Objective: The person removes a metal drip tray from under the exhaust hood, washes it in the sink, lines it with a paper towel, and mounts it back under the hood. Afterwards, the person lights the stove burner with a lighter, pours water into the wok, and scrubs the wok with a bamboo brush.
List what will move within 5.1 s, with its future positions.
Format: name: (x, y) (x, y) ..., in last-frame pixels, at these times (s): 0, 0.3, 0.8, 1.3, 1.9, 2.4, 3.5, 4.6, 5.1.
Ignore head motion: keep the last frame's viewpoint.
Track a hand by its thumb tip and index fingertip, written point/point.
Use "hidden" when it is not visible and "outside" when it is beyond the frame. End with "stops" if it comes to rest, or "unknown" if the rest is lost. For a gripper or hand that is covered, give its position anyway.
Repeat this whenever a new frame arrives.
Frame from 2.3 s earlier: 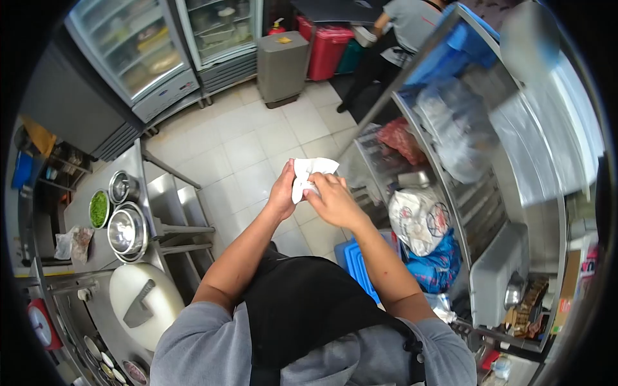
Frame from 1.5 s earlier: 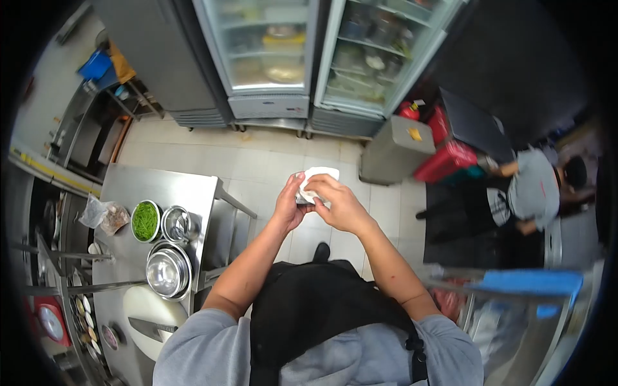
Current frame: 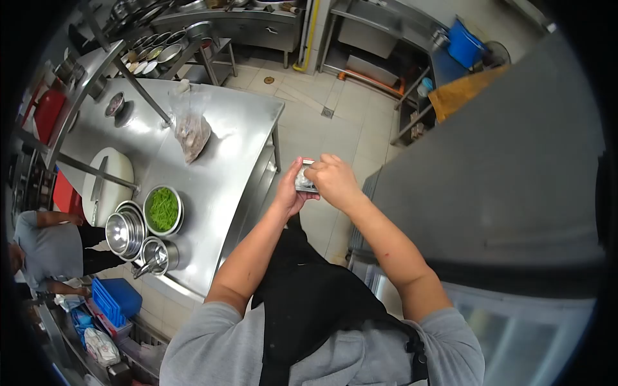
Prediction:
small metal drip tray: (307, 177) (305, 102) (302, 41) (283, 11) outside outside outside outside outside
white paper towel: (304, 179) (305, 101) (306, 33) (286, 5) outside outside outside hidden hidden
left hand: (298, 158)/(313, 162) (304, 92)/(308, 93) (302, 38)/(302, 36) (282, 9)/(281, 8) outside outside outside outside outside
right hand: (316, 180)/(314, 178) (320, 111)/(315, 109) (320, 45)/(309, 38) (297, 10)/(292, 9) outside outside outside outside outside

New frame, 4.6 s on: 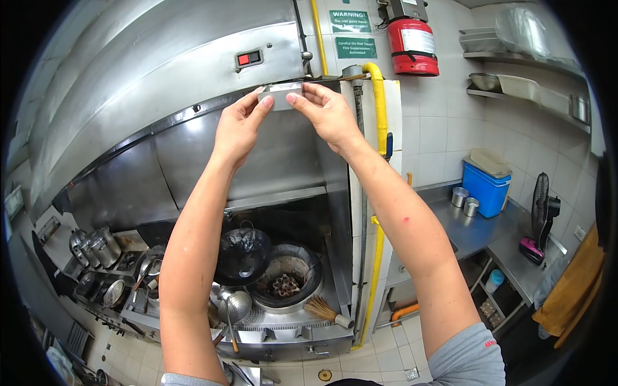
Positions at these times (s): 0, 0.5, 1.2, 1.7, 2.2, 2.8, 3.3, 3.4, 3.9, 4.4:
small metal drip tray: (280, 96) (282, 94) (286, 91) (296, 86) (288, 92) (287, 88) (291, 88) (290, 87) (285, 89) (286, 91)
left hand: (271, 99)/(268, 90) (272, 98)/(268, 89) (273, 97)/(269, 103) (281, 98)/(276, 108) (280, 100)/(274, 109) (268, 103)/(270, 108) (271, 95)/(273, 100) (270, 95)/(272, 99) (276, 87)/(279, 96) (278, 87)/(275, 95)
right hand: (290, 98)/(293, 87) (292, 95)/(296, 85) (300, 92)/(300, 89) (336, 69)/(324, 72) (307, 85)/(296, 85) (317, 80)/(308, 75) (320, 82)/(311, 77) (319, 81)/(310, 77) (298, 82)/(294, 84) (291, 84)/(295, 87)

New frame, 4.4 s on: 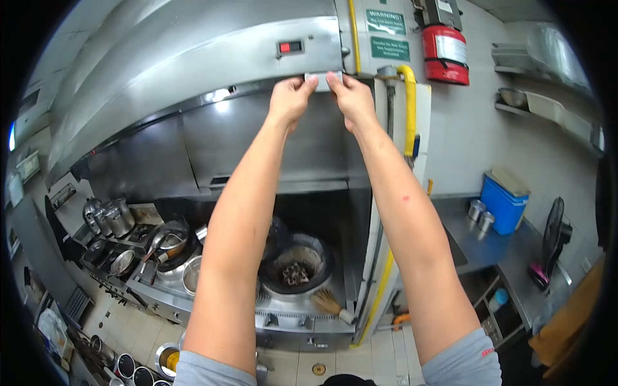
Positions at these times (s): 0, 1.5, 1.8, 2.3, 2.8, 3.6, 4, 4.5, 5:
orange long-neck lighter: hidden hidden hidden hidden hidden hidden hidden outside (297, 363)
left hand: (316, 77)/(313, 85) outside outside unknown
right hand: (329, 76)/(332, 79) (344, 359)/(345, 364) (319, 363)/(322, 364) outside (361, 382)/(363, 381) (317, 383)/(319, 383) outside outside (308, 369)/(298, 355)

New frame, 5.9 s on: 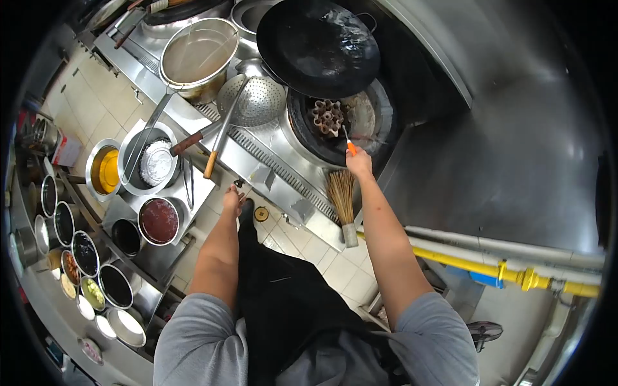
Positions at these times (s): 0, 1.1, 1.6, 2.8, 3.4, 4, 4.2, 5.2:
orange long-neck lighter: (351, 146) (339, 133) (352, 216) (343, 310) (339, 309) stops
right hand: (349, 149)/(353, 146) (335, 132)/(341, 136) (347, 220)/(355, 212) (340, 313)/(345, 310) (337, 311)/(341, 310) stops

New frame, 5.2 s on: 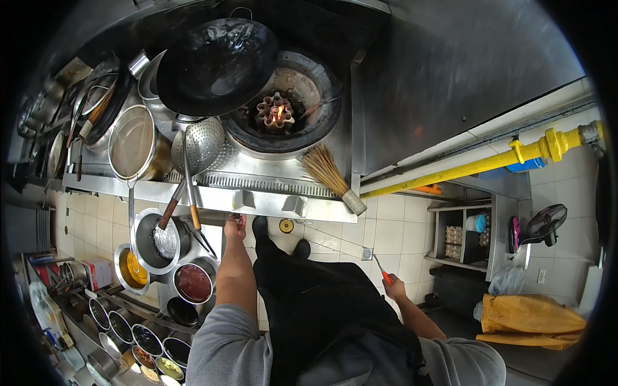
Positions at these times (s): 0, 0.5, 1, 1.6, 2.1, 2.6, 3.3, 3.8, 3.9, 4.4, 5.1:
orange long-neck lighter: (385, 276) (386, 275) (381, 276) (375, 277) (356, 289) (364, 294) stops
left hand: (230, 213)/(236, 212) (231, 214)/(236, 213) (229, 214)/(236, 213) (229, 230)/(234, 232) (230, 227)/(234, 227) (233, 219)/(239, 222) (232, 221)/(238, 223) (232, 216)/(237, 219) (231, 215)/(236, 217) (233, 215)/(237, 213) (234, 214)/(237, 212)

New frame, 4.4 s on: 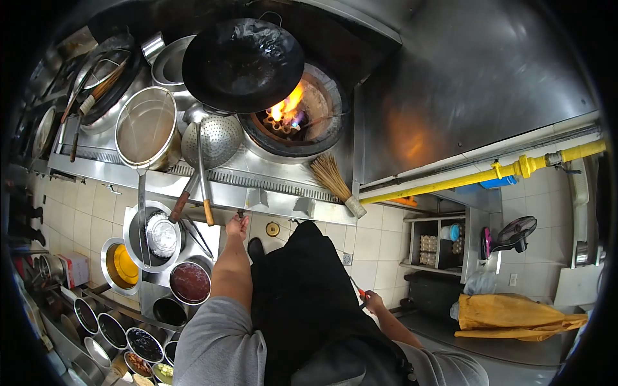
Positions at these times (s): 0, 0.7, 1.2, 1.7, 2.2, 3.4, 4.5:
left hand: (236, 214)/(239, 213) (237, 213)/(239, 211) (237, 213)/(239, 212) (232, 214)/(236, 216) (228, 221)/(231, 223) (232, 213)/(238, 216) (232, 213)/(238, 215)
right hand: (360, 295)/(362, 294) (359, 295)/(363, 293) (358, 291)/(361, 290) (358, 286)/(361, 284) (351, 283)/(355, 282) (357, 283)/(359, 282) (357, 285)/(359, 284)

